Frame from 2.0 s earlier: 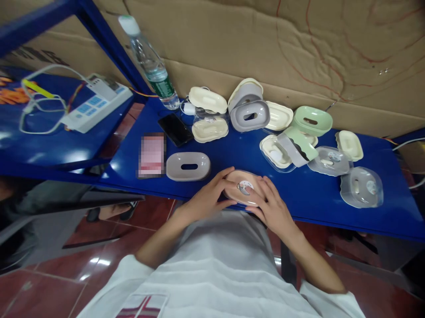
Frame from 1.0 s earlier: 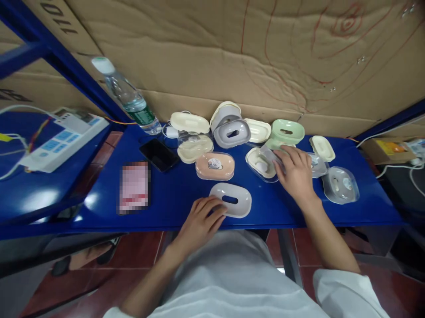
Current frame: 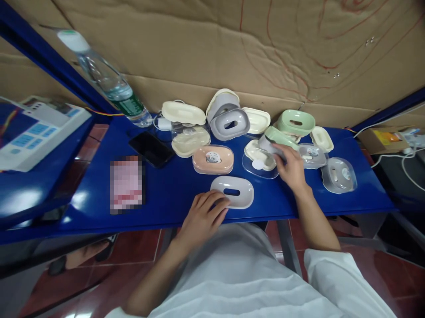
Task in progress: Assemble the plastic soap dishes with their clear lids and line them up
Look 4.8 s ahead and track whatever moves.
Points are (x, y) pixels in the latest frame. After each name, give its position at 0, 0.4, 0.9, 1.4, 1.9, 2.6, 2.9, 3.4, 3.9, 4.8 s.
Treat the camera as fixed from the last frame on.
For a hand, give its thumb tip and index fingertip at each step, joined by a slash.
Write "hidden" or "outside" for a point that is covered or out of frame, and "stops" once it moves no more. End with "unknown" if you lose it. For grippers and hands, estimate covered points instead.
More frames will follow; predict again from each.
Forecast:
cream soap dish base: (259, 155) (258, 157) (256, 155) (259, 155) (287, 155) (232, 200) (232, 200) hidden hidden hidden
clear lid with sticker: (259, 167) (259, 167) (259, 167) (259, 167) (259, 167) (259, 167) (259, 167) (252, 185) (227, 193) (233, 194)
left hand: (224, 208)/(230, 205) (225, 209)/(230, 204) (223, 207)/(227, 200) (220, 205)/(225, 200) (222, 204)/(227, 197) (227, 217)/(231, 210) (225, 217)/(233, 209) (221, 214)/(223, 198) (226, 216)/(222, 193) (217, 215)/(222, 199)
right hand: (275, 155)/(272, 144) (274, 158)/(267, 151) (266, 162)/(261, 152) (269, 166)/(267, 162) (295, 172)/(293, 169) (243, 219)/(238, 209) (248, 216)/(243, 200) (276, 184)/(266, 176) (242, 210)/(234, 189) (247, 211)/(245, 196)

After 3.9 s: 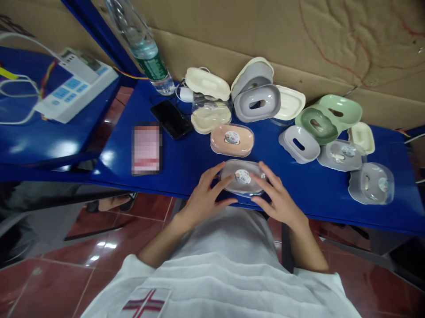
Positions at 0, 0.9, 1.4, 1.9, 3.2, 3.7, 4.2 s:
grey slotted soap tray: (242, 179) (248, 186) (252, 179) (255, 181) (285, 171) (290, 153) (290, 153)
clear lid with sticker: (242, 177) (249, 182) (255, 176) (257, 179) (288, 168) (292, 149) (292, 149)
right hand: (253, 197)/(250, 175) (257, 199)/(260, 184) (258, 198)/(261, 181) (258, 198)/(260, 181) (283, 187)/(291, 169) (304, 154)/(302, 141) (300, 157)/(298, 146)

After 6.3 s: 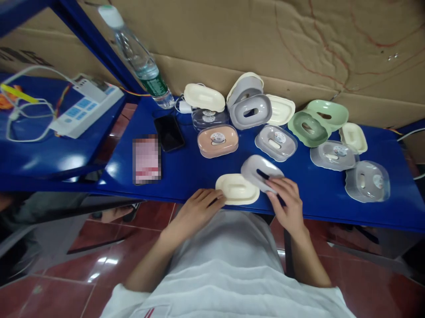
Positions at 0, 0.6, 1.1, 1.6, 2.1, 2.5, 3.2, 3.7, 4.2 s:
grey slotted soap tray: (262, 174) (241, 182) (240, 182) (237, 180) (238, 178) (225, 187) (238, 190) (239, 191) (232, 183)
grey slotted soap tray: (251, 112) (251, 112) (251, 112) (251, 112) (262, 115) (248, 177) (241, 173) (245, 173) (257, 162)
left hand: (217, 203)/(226, 200) (230, 205)/(232, 192) (228, 200)/(237, 198) (230, 200)/(235, 192) (225, 195)/(234, 186) (225, 197)/(225, 183) (223, 188)/(229, 182) (229, 192)/(241, 189) (223, 200)/(223, 194)
right hand: (269, 194)/(265, 183) (256, 200)/(244, 192) (251, 198)/(240, 193) (257, 144)/(256, 127) (273, 129)/(276, 121) (266, 181)/(262, 178) (249, 194)/(250, 184) (256, 192)/(251, 185) (261, 179)/(260, 172)

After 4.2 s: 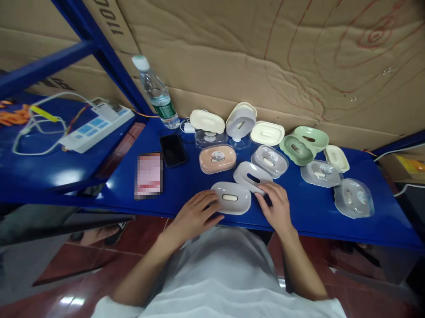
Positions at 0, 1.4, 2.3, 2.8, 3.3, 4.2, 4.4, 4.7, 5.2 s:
grey slotted soap tray: (230, 198) (235, 203) (230, 199) (231, 202) (230, 199) (307, 191) stops
grey slotted soap tray: (253, 178) (253, 177) (253, 177) (253, 177) (253, 177) (236, 187) (217, 191) (205, 188) (213, 198)
clear lid with sticker: (239, 142) (239, 198) (230, 195) (231, 200) (230, 197) (307, 188) stops
grey slotted soap tray: (241, 122) (241, 122) (241, 122) (241, 122) (241, 122) (241, 122) (239, 142) (241, 153) (262, 194)
cream soap dish base: (240, 106) (240, 106) (240, 106) (240, 106) (240, 106) (240, 106) (240, 106) (240, 106) (237, 138)
left hand: (222, 215)/(221, 209) (228, 220)/(238, 209) (222, 215)/(231, 207) (224, 216)/(232, 211) (220, 216)/(229, 212) (240, 208)/(250, 197) (220, 210)/(231, 199) (211, 204)/(221, 193) (247, 167)/(246, 159)
right hand: (257, 194)/(256, 187) (260, 211)/(260, 194) (240, 218)/(232, 201) (245, 220)/(236, 210) (243, 218)/(231, 207) (271, 189)/(264, 178) (242, 160)/(241, 151) (247, 166)/(246, 160) (262, 214)/(259, 204)

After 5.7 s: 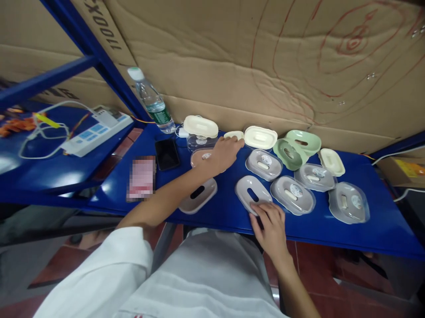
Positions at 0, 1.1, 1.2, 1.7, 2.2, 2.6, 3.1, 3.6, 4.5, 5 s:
grey slotted soap tray: (199, 195) (199, 195) (199, 195) (201, 192) (225, 193) (223, 194) (219, 195) (221, 213) (228, 212) (226, 213)
grey slotted soap tray: (254, 195) (264, 193) (264, 193) (264, 193) (264, 193) (264, 193) (264, 191) (228, 199) (232, 197) (233, 197)
cream soap dish base: (233, 137) (218, 197) (217, 196) (229, 199) (225, 194) (223, 195) hidden hidden hidden hidden
left hand: (231, 150)/(239, 150) (199, 215)/(210, 208) (196, 212)/(203, 205) (200, 211)/(208, 206) (216, 211)/(223, 204) (213, 211)/(217, 203) (211, 213)/(217, 206) (216, 215)/(219, 204) (221, 212)/(222, 191) (222, 216)/(215, 182)
right hand: (253, 216)/(249, 205) (233, 229)/(226, 216) (226, 230)/(220, 214) (238, 216)/(235, 203) (241, 213)/(234, 201) (237, 213)/(232, 204) (266, 210)/(265, 198) (234, 220)/(229, 209) (241, 216)/(235, 206) (243, 212)/(239, 209)

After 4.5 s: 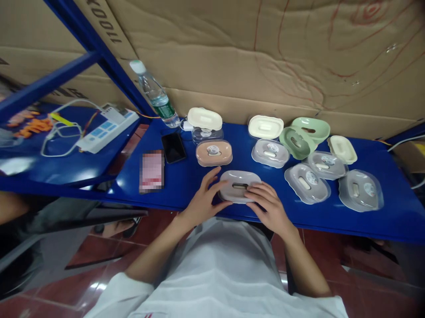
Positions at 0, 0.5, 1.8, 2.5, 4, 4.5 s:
grey slotted soap tray: (236, 200) (235, 202) (216, 181) (218, 183) (223, 184) (226, 180)
grey slotted soap tray: (240, 186) (241, 187) (256, 173) stops
clear lid with sticker: (207, 134) (207, 134) (216, 134) (215, 136) (222, 180) (225, 177)
left hand: (229, 201)/(229, 181) (230, 205)/(222, 172) (207, 133)/(210, 128) (210, 144)/(217, 131) (223, 198)/(217, 178) (225, 196)/(220, 178)
right hand: (249, 204)/(243, 195) (251, 201)/(247, 198) (232, 200)/(226, 188) (233, 199)/(227, 189) (235, 195)/(231, 181) (238, 192)/(234, 178)

